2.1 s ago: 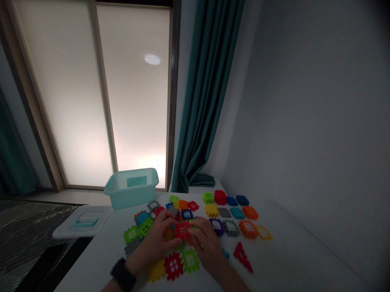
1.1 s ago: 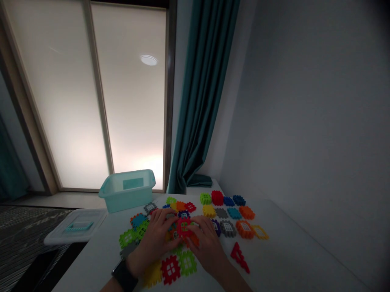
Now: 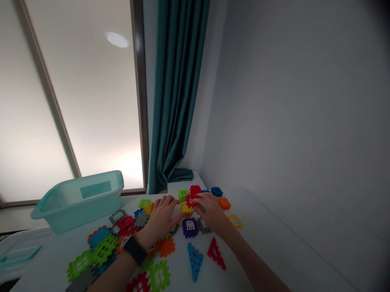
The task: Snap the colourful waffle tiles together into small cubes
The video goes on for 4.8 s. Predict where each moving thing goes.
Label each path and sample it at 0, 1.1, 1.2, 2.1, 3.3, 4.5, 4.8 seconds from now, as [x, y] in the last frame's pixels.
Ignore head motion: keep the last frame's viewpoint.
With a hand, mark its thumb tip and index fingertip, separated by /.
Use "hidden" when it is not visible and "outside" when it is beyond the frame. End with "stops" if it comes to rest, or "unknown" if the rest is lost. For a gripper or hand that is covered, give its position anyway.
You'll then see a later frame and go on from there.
red waffle tile: [191, 200] [196, 188] [196, 188] [197, 188] [194, 187] stops
solid orange waffle tile: hidden hidden hidden hidden [157, 208] [167, 198] [170, 199]
left hand: [182, 214]/[181, 206] [175, 217]/[177, 213] [175, 217]/[177, 213] [175, 217]/[177, 211] [151, 213]/[156, 207] [161, 206]/[163, 196] [164, 202]/[166, 198]
right hand: [197, 207]/[192, 202] [200, 191]/[197, 188] [200, 191]/[197, 188] [200, 192]/[197, 186] [171, 217]/[166, 218] [174, 203]/[171, 205] [177, 196]/[174, 195]

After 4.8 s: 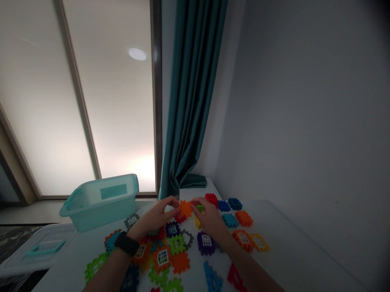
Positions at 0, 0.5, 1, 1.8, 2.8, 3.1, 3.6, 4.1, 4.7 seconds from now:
solid orange waffle tile: [185, 208] [186, 211] [185, 212] [183, 219] [186, 218] [187, 215] [187, 211] [187, 207] [190, 217]
left hand: [179, 211]/[180, 207] [181, 221]/[184, 206] [182, 221]/[181, 208] [174, 223]/[181, 215] [176, 215]/[181, 214] [182, 225]/[182, 212] [180, 221]/[182, 208] [182, 219]/[184, 206] [183, 210]/[182, 217]
right hand: [192, 206]/[189, 205] [192, 206]/[188, 203] [190, 221]/[184, 206] [192, 226]/[184, 212] [194, 228]/[188, 211] [194, 225]/[190, 208] [195, 221]/[191, 206] [196, 214]/[190, 211] [195, 212]/[192, 212]

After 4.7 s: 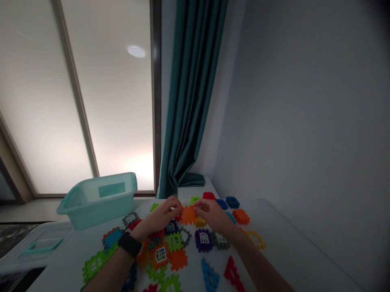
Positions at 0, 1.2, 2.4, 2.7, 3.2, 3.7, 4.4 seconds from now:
solid orange waffle tile: [188, 215] [193, 215] [242, 212] stops
left hand: [182, 208]/[180, 215] [190, 227]/[187, 213] [192, 230]/[193, 230] [191, 231]/[192, 230] [193, 232]/[194, 232] [192, 233]/[194, 232] [171, 219]/[174, 216]
right hand: [193, 210]/[191, 210] [198, 224]/[196, 216] [248, 216]/[242, 211] [249, 218]/[242, 212] [249, 220]/[242, 212] [248, 218]/[243, 212] [208, 214]/[203, 210]

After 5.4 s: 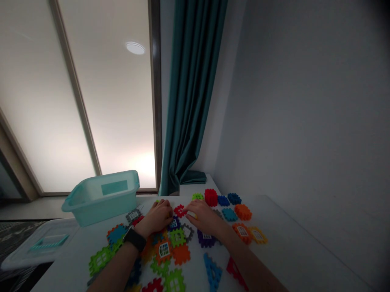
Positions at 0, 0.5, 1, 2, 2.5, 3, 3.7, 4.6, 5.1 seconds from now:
purple tile with white window: [174, 224] [177, 218] [184, 212] [185, 207] [184, 205] [188, 207] [189, 208] [188, 215] [189, 210]
left hand: [172, 220]/[171, 220] [175, 214]/[175, 215] [182, 210]/[182, 211] [182, 201]/[182, 212] [183, 213]/[181, 204] [186, 217]/[184, 203] [182, 217]/[184, 202] [180, 214]/[185, 210] [183, 216]/[185, 204]
right hand: [187, 217]/[182, 215] [187, 218]/[183, 213] [186, 212]/[187, 214] [189, 206]/[188, 209] [187, 217]/[185, 202] [192, 218]/[186, 199] [194, 218]/[190, 203] [194, 226]/[187, 207] [194, 220]/[191, 206]

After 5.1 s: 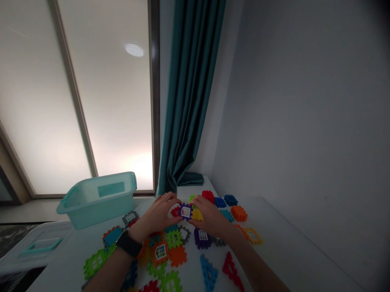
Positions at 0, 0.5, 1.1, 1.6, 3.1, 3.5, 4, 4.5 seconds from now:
purple tile with white window: [186, 212] [186, 207] [184, 216] [185, 209] [185, 212] [184, 204] [188, 211] [199, 224]
left hand: [180, 218]/[182, 206] [178, 212]/[180, 209] [176, 213]/[182, 210] [179, 219]/[182, 204] [180, 207]/[180, 218] [180, 213]/[180, 206] [184, 221]/[184, 210] [196, 235]/[196, 225]
right hand: [191, 221]/[188, 208] [190, 219]/[190, 206] [190, 228]/[184, 210] [190, 220]/[187, 203] [190, 207]/[185, 208] [190, 212]/[185, 207] [197, 219]/[190, 211] [211, 233]/[203, 228]

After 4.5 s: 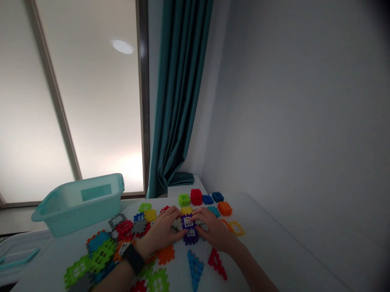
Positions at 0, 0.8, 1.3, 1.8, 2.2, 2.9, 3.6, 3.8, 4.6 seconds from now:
purple tile with white window: [188, 221] [190, 230] stops
left hand: [184, 232]/[184, 222] [186, 242]/[187, 228] [186, 243]/[185, 229] [175, 226]/[176, 223] [166, 230]/[167, 230] [122, 245]/[126, 245] [119, 246]/[125, 244] [120, 247]/[125, 245] [127, 248]/[134, 242]
right hand: [198, 229]/[191, 224] [201, 239]/[193, 234] [202, 239]/[193, 234] [203, 234]/[195, 230] [199, 234]/[192, 230] [175, 235]/[168, 233] [168, 226]/[156, 221] [166, 228]/[158, 222] [160, 224]/[161, 224]

